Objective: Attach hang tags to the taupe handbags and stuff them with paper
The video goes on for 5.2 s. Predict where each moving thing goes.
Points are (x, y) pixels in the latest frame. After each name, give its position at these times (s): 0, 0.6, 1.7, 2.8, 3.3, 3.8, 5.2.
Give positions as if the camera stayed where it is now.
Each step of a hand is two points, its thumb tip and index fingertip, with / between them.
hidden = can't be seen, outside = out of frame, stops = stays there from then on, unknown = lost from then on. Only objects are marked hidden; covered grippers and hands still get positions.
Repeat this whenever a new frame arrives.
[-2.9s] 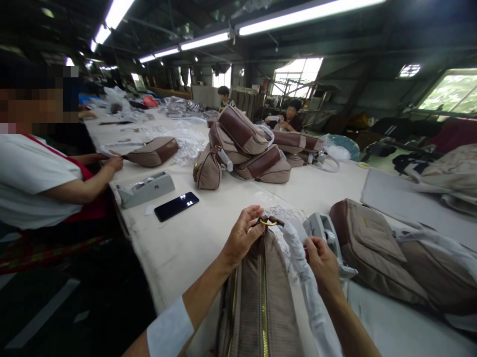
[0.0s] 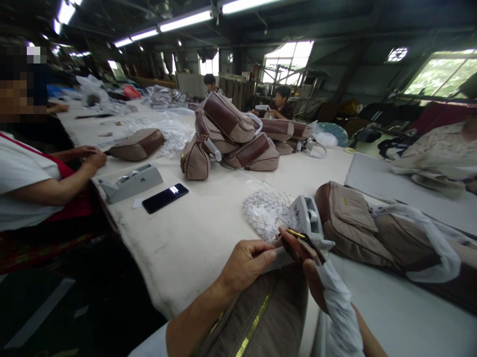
taupe handbag with brown trim and gold zipper: (267, 317) (279, 314) (288, 308) (304, 308) (299, 309) (296, 295) (293, 296)
small white paper strip: (278, 259) (280, 252) (276, 252) (294, 260) (278, 266) (266, 256) (266, 259)
left hand: (278, 251)/(283, 256) (286, 249)/(285, 253) (282, 254)/(283, 251) (282, 268)/(298, 264) (275, 268)/(287, 255) (272, 254)/(273, 254) (274, 257)/(273, 256)
right hand: (300, 259)/(281, 234) (297, 257)/(294, 242) (290, 248)/(287, 247) (304, 252)/(288, 250) (288, 230)/(284, 249) (305, 258)/(292, 240) (323, 262)/(332, 273)

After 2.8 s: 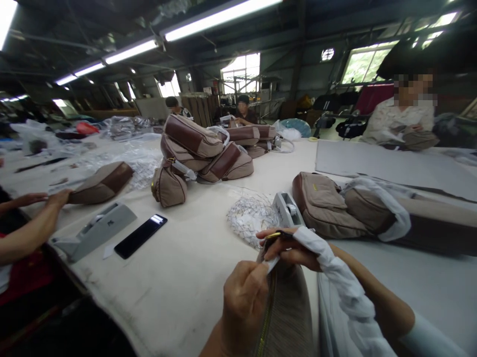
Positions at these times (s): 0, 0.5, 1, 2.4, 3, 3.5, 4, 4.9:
taupe handbag with brown trim and gold zipper: (285, 312) (283, 315) (281, 300) (278, 302) (264, 322) (263, 314) (273, 326) (272, 343)
small white paper strip: (270, 265) (257, 277) (247, 269) (248, 271) (247, 264) (252, 261) (256, 275) (262, 278)
left hand: (262, 277)/(273, 269) (256, 279)/(263, 262) (252, 264)/(254, 264) (254, 268)/(254, 267) (253, 273)/(258, 275) (251, 270)/(256, 267) (256, 272)/(258, 278) (262, 280)/(258, 289)
right hand: (276, 254)/(264, 257) (262, 236)/(264, 255) (282, 258)/(269, 243) (308, 252)/(319, 260) (242, 267)/(258, 269) (255, 264)/(262, 270) (267, 279)/(265, 275) (275, 290)/(270, 280)

